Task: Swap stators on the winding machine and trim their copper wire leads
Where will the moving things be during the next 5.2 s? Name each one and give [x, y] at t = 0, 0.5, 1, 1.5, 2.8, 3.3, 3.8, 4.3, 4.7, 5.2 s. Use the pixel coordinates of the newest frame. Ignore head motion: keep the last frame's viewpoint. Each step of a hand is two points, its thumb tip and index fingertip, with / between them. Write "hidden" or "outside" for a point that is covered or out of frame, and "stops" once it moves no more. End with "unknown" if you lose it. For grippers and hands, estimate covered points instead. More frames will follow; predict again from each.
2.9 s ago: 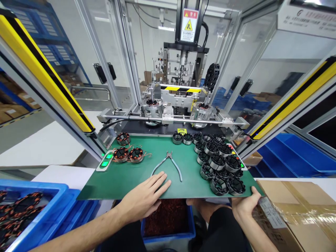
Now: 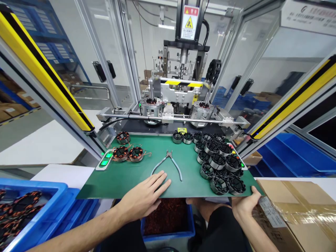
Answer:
right hand: [252, 185]/[244, 177] [252, 185]/[243, 178] [252, 185]/[244, 177] [252, 184]/[244, 176] [252, 185]/[244, 177] [252, 185]/[243, 177] [252, 185]/[244, 176] [261, 187]/[245, 174] [254, 185]/[243, 175] [254, 186]/[243, 175]

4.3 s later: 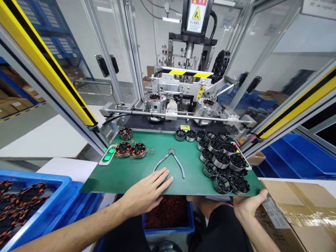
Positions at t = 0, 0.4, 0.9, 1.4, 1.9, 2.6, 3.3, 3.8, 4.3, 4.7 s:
right hand: [265, 188]/[248, 174] [258, 186]/[247, 175] stops

